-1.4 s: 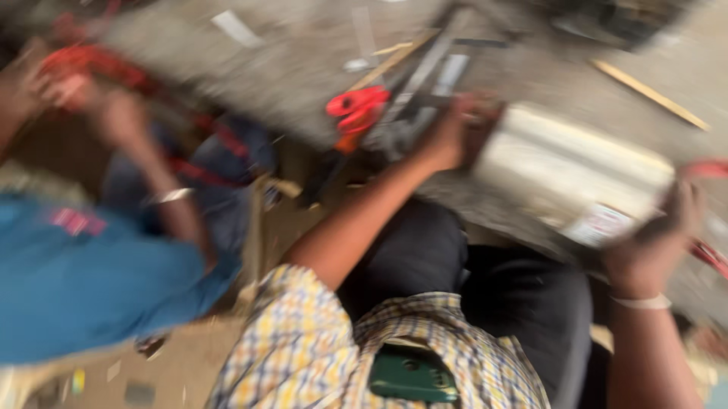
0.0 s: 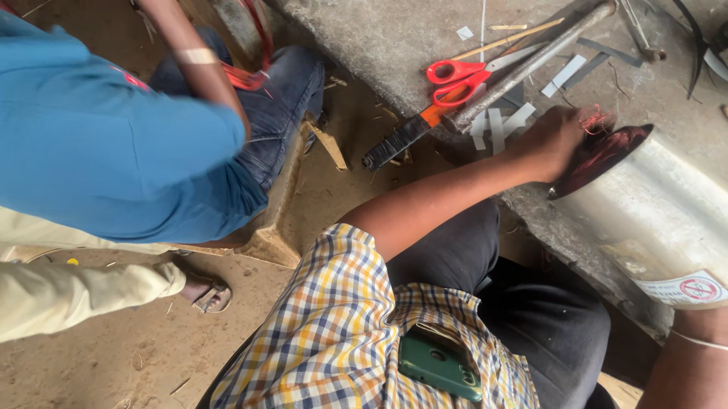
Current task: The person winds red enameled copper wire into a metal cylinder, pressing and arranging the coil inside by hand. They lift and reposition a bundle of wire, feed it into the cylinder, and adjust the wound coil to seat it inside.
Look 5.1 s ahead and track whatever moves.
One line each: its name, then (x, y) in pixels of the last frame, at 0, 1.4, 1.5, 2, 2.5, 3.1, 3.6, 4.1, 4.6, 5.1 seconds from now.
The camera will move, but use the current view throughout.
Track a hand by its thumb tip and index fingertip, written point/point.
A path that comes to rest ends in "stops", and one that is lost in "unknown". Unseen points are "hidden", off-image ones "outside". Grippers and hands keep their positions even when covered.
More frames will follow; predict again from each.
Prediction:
metal cylinder with red copper windings: (651, 218) (670, 213) (668, 215) (665, 219) (650, 232) (625, 227) (611, 226) (618, 219) stops
left hand: (590, 146)/(609, 118) (576, 150)/(595, 122) (576, 150)/(596, 127) (574, 152)/(596, 107) (582, 154)/(578, 151) (559, 160)/(557, 146) (558, 149)/(562, 146) (555, 147)/(554, 146) (520, 150)/(526, 146) (520, 145)/(514, 142)
right hand: outside/(710, 198) (721, 243)/outside (718, 243)/outside (701, 248)/(721, 223) (691, 252)/(724, 245) (672, 250)/(702, 229) (667, 240)/(690, 228) (664, 242)/(697, 226) (643, 257)/(693, 221) (667, 269)/(712, 222)

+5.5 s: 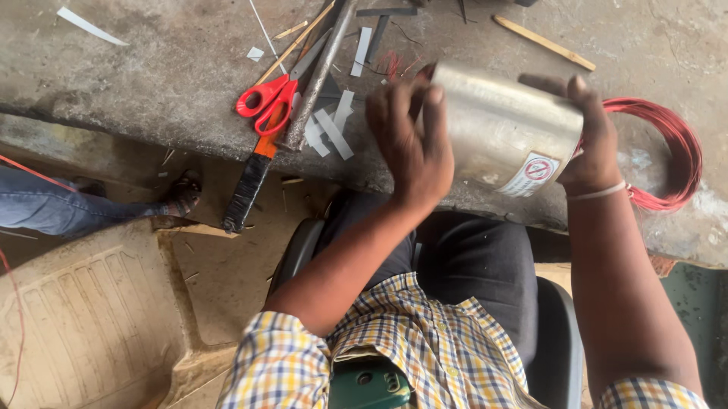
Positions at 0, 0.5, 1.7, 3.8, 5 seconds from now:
metal cylinder with red copper windings: (500, 127) (470, 108) (454, 95) (428, 116) (409, 116)
right hand: (586, 79)/(522, 79) (534, 151)/(529, 118) (471, 166)/(469, 162) (452, 152)/(462, 129) (445, 155)/(467, 125)

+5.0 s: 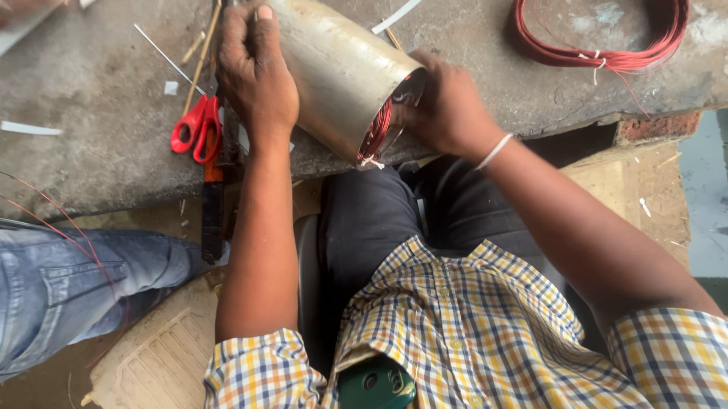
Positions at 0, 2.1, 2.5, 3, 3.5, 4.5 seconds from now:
metal cylinder with red copper windings: (336, 82) (422, 57) (446, 72) (437, 65) (440, 54) (433, 49)
left hand: (262, 14)/(271, 13) (518, 155)/(405, 77) (430, 169)/(405, 95) (411, 111)/(434, 70) (414, 80)/(426, 31) (437, 67)/(405, 40)
right hand: (393, 106)/(403, 64) outside/(474, 3) (497, 63)/(492, 15) (492, 70)/(465, 16) (447, 80)/(462, 31) (434, 55)/(453, 30)

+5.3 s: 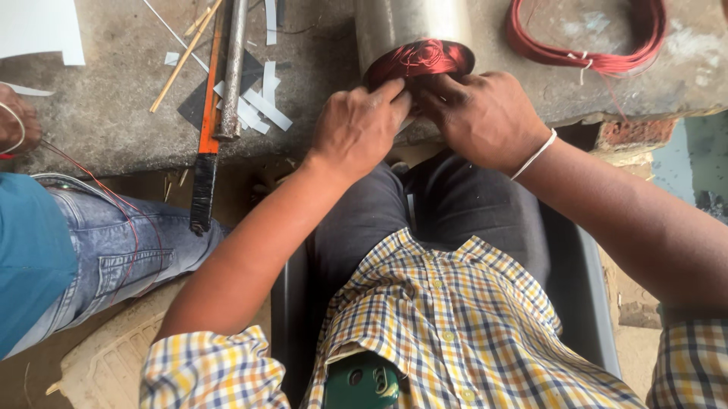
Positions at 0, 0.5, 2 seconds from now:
right hand: (432, 118)/(426, 101) (428, 112)/(419, 96) (432, 113)/(423, 81)

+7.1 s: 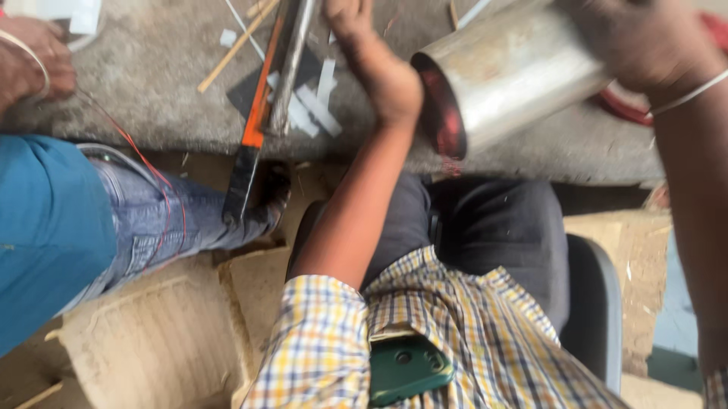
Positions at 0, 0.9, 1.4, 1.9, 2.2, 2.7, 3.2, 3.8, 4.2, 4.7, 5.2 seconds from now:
metal cylinder with red copper windings: (512, 82) (516, 70) (489, 63) (389, 74) (392, 69) (391, 74) (413, 77) (424, 81) (436, 70) stops
left hand: (361, 35)/outside (328, 13)/outside (444, 87)/(410, 45) (300, 35)/(297, 31) (298, 23)/(296, 32) (310, 31)/(308, 31) (301, 72)/(288, 53) (275, 85)/(254, 56) (287, 90)/(268, 62) (517, 233)/(523, 212) (611, 133)/(685, 93)
right hand: (550, 9)/(555, 11) outside/(555, 2) (539, 20)/(543, 30) (576, 12)/(558, 8) (451, 65)/(453, 12) (460, 68)/(468, 31) unknown

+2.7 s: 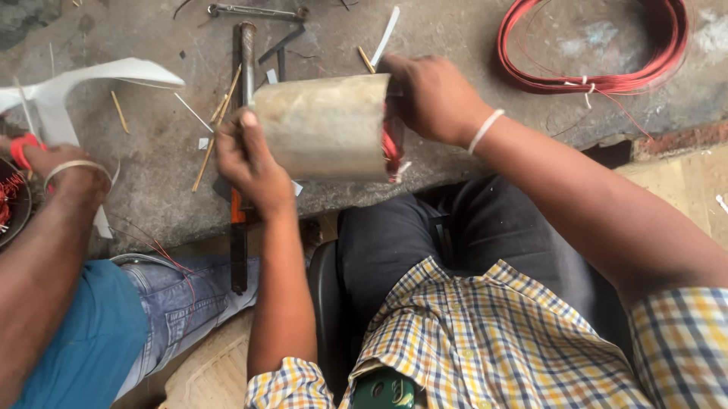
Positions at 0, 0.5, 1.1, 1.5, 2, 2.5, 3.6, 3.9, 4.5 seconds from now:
metal cylinder with red copper windings: (322, 128) (336, 128) (338, 132) (345, 120) stops
left hand: (247, 121)/(252, 117) (254, 152)/(243, 140) (231, 174)/(215, 154) (241, 174)/(227, 155) (469, 236)/(467, 214) (562, 99)/(607, 43) (536, 98)/(544, 42) (527, 95)/(535, 55) (576, 70)/(582, 52)

